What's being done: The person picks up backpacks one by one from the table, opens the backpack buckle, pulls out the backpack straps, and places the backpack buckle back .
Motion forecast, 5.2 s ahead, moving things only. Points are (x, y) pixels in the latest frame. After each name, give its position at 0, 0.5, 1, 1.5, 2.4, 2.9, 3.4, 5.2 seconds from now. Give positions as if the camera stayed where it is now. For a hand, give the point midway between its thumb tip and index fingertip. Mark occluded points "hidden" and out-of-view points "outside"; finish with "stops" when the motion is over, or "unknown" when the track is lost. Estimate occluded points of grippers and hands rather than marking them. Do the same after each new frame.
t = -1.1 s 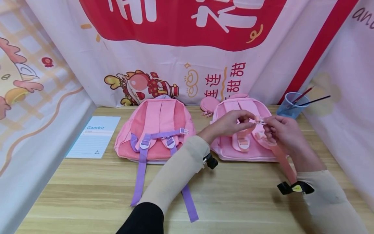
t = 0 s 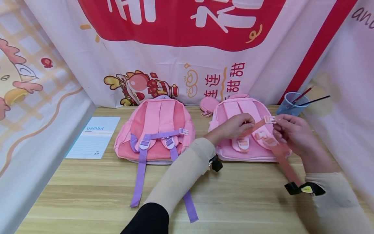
peach backpack strap with white buckle: (261, 124) (262, 124) (266, 125) (267, 130) (267, 137) (267, 137) (267, 138) (262, 137)
left hand: (250, 126) (250, 128) (249, 131) (243, 134) (241, 137) (242, 138) (242, 138) (235, 125)
right hand: (269, 120) (273, 121) (280, 117) (285, 126) (285, 137) (284, 139) (283, 140) (290, 130)

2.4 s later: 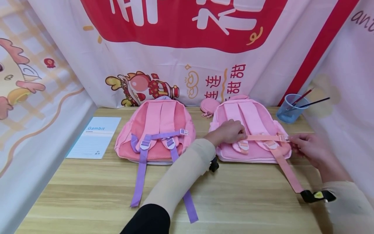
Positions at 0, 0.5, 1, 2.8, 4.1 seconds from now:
left hand: (242, 138) (242, 139) (242, 139) (235, 126) (168, 102)
right hand: (285, 138) (284, 141) (283, 141) (290, 131) (226, 107)

